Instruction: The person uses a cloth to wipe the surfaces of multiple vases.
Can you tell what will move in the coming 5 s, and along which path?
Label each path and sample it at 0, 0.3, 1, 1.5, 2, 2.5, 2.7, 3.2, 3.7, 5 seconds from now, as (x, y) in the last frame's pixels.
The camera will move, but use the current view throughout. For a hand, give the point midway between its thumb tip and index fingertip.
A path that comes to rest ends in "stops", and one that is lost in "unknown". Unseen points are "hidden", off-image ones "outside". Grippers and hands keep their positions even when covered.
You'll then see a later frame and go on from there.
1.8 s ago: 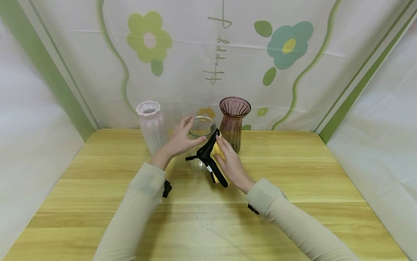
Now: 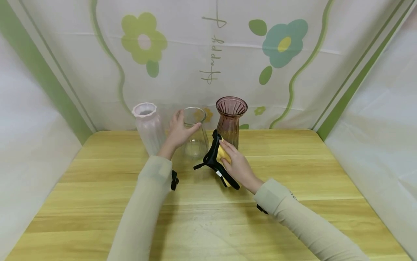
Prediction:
pale pink ribbed vase: (150, 130) (150, 130) (150, 130) (150, 130) (155, 134) (154, 134) (155, 137) (163, 142) (168, 147) (191, 157)

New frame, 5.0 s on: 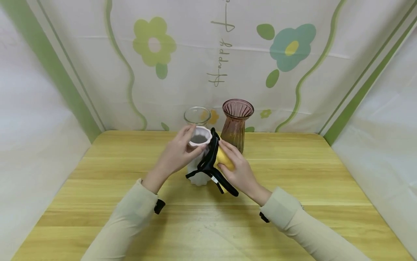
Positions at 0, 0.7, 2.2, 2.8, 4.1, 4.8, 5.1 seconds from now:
pale pink ribbed vase: (198, 158) (207, 158) (214, 157) (212, 157) (212, 153) stops
yellow cloth with black trim: (216, 162) (221, 162) (229, 178) (228, 163) (227, 161) (229, 174) (228, 165)
left hand: (200, 135) (212, 135) (219, 133) (219, 133) stops
right hand: (218, 154) (224, 154) (230, 163) (232, 153) (231, 151) (230, 163) (231, 155)

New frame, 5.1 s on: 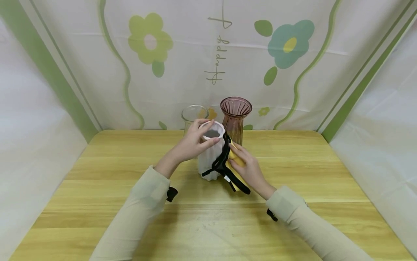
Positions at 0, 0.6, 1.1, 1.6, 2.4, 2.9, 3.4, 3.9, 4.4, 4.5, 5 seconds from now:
yellow cloth with black trim: (227, 164) (224, 161) (226, 172) (224, 159) (225, 173) (224, 160) (224, 163) (225, 172) (224, 155) (224, 155) (224, 171)

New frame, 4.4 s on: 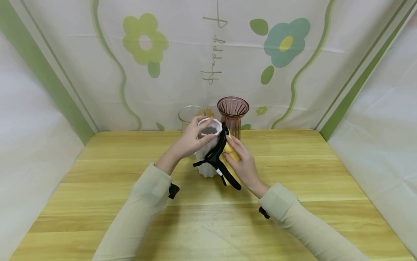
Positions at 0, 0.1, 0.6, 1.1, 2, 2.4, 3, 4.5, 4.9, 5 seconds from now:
yellow cloth with black trim: (221, 156) (221, 156) (222, 171) (221, 161) (220, 171) (220, 163) (220, 166) (221, 172) (220, 164) (219, 160)
right hand: (225, 146) (225, 146) (224, 158) (226, 149) (224, 162) (224, 152) (224, 154) (223, 159) (224, 152) (224, 148)

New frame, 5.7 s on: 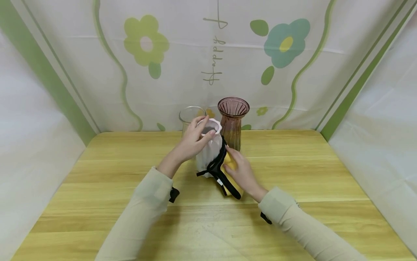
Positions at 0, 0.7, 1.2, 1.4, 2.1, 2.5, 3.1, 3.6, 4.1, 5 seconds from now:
yellow cloth with black trim: (221, 167) (220, 158) (220, 163) (221, 170) (220, 157) (220, 159) (220, 170) (219, 158) (219, 172) (220, 158)
right hand: (224, 156) (225, 148) (224, 154) (224, 160) (225, 147) (224, 148) (224, 157) (223, 146) (222, 159) (224, 147)

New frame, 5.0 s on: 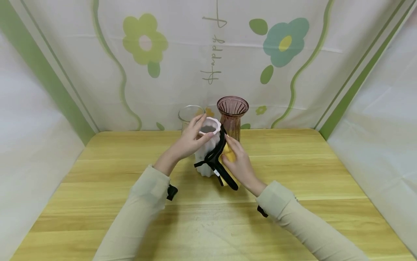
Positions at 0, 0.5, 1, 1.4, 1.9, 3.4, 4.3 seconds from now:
yellow cloth with black trim: (220, 157) (220, 169) (220, 157) (219, 157) (219, 169) (218, 166) (219, 160)
right hand: (224, 146) (223, 155) (224, 145) (224, 145) (223, 156) (223, 153) (223, 149)

